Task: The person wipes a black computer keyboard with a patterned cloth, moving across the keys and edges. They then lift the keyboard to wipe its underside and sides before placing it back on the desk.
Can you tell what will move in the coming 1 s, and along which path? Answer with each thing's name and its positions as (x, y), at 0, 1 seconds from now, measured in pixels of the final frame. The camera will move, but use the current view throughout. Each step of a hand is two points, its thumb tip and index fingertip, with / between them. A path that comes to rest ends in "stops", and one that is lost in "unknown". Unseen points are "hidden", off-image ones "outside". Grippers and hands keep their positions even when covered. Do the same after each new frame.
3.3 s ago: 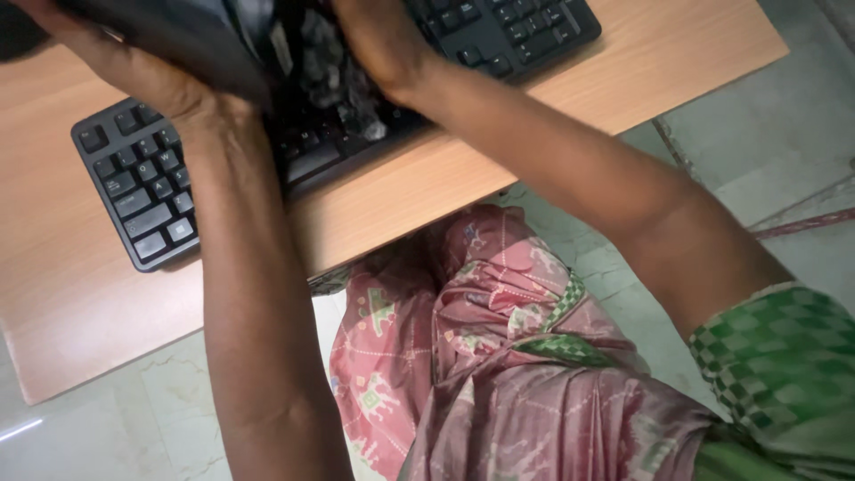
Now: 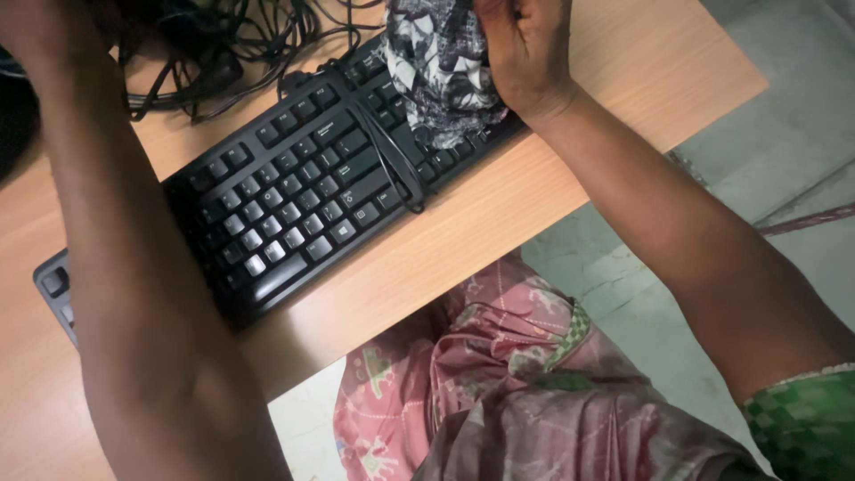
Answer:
right hand: outside/(486, 14) outside

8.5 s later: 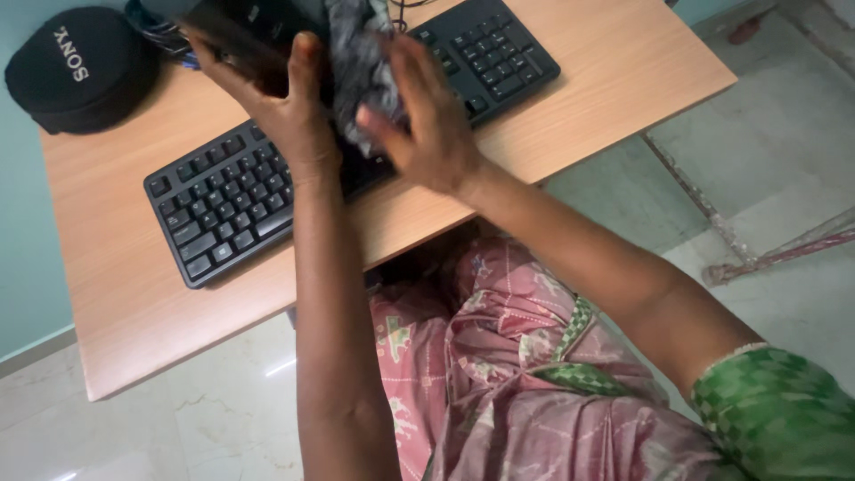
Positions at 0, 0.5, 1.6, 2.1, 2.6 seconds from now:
black-and-white patterned cloth: (361, 73) (361, 17) (296, 74) (287, 83) hidden
tall black computer speaker: (265, 37) (281, 31) (225, 33) (216, 37) (270, 57)
left hand: (301, 45)/(190, 29) (256, 53)/(240, 0) (204, 74)/(255, 17) (194, 74)/(253, 10) (188, 70)/(226, 4)
right hand: (359, 109)/(369, 32) (339, 84)/outside (326, 117)/(281, 89) (322, 123)/(277, 90) unknown

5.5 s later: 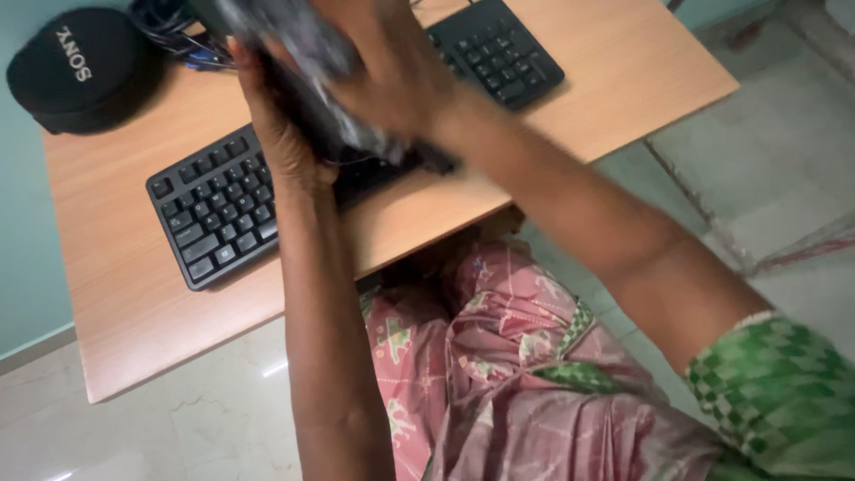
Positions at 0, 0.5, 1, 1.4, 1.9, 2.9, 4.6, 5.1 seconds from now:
black-and-white patterned cloth: (325, 67) (334, 83) (360, 76) (375, 73) (357, 114) (440, 94) (512, 19) (515, 22)
tall black computer speaker: (287, 67) (279, 63) (345, 85) (298, 73) (201, 55) (180, 55) hidden hidden
left hand: (233, 60)/(276, 7) (235, 78)/(285, 30) (282, 79)/(325, 49) (229, 71)/(271, 21) (215, 79)/(178, 54) (221, 55)/(149, 43) unknown
right hand: (313, 93)/(300, 22) (317, 126)/(298, 41) unknown

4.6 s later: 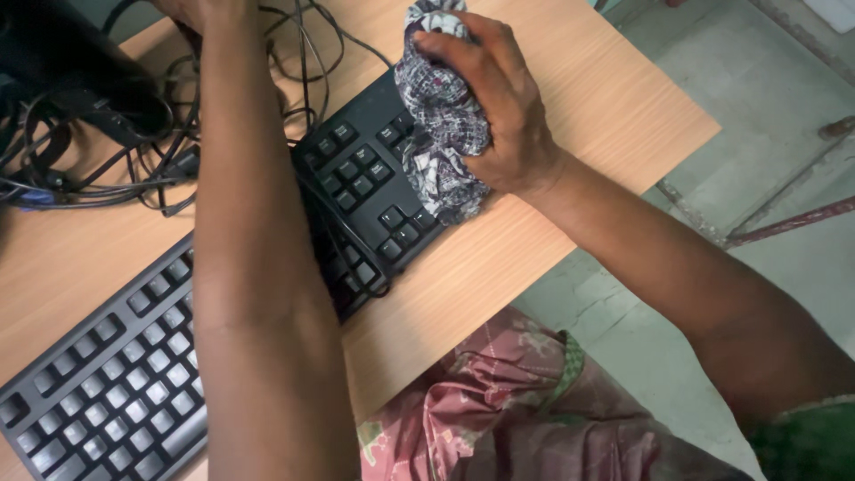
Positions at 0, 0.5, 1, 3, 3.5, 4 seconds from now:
black-and-white patterned cloth: (441, 114) (444, 115) (445, 103) (436, 128) (428, 144) (421, 159)
black computer keyboard: (247, 287) (247, 287) (247, 287) (247, 287) (249, 225) (249, 252)
tall black computer speaker: hidden hidden (254, 12) (211, 73) stops
right hand: (418, 120)/(427, 45) (430, 124)/(428, 40) (427, 101)/(433, 31) (455, 104)/(441, 43) unknown

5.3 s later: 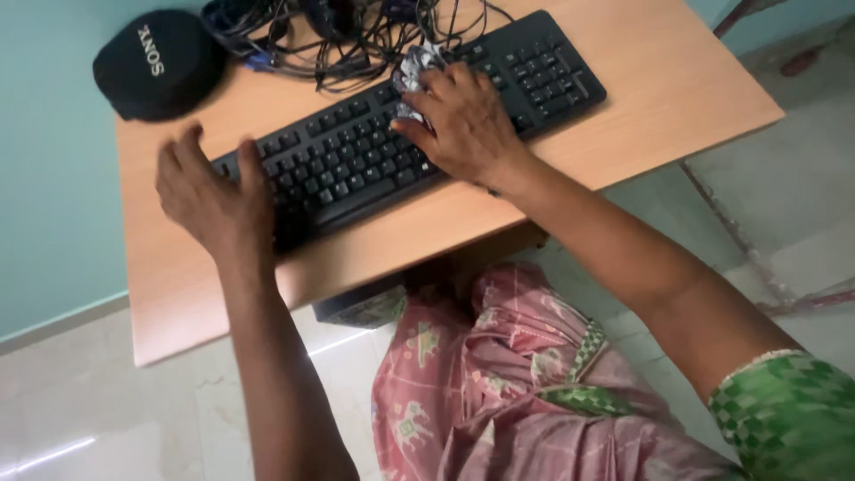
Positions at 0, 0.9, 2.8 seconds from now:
black-and-white patterned cloth: (419, 73) (434, 66) (398, 152)
tall black computer speaker: (327, 16) outside (276, 94)
left hand: (248, 146)/(195, 126) outside (316, 133)/(218, 85)
right hand: (396, 128)/(410, 95) (419, 124)/(416, 91) (351, 127)/(361, 93)

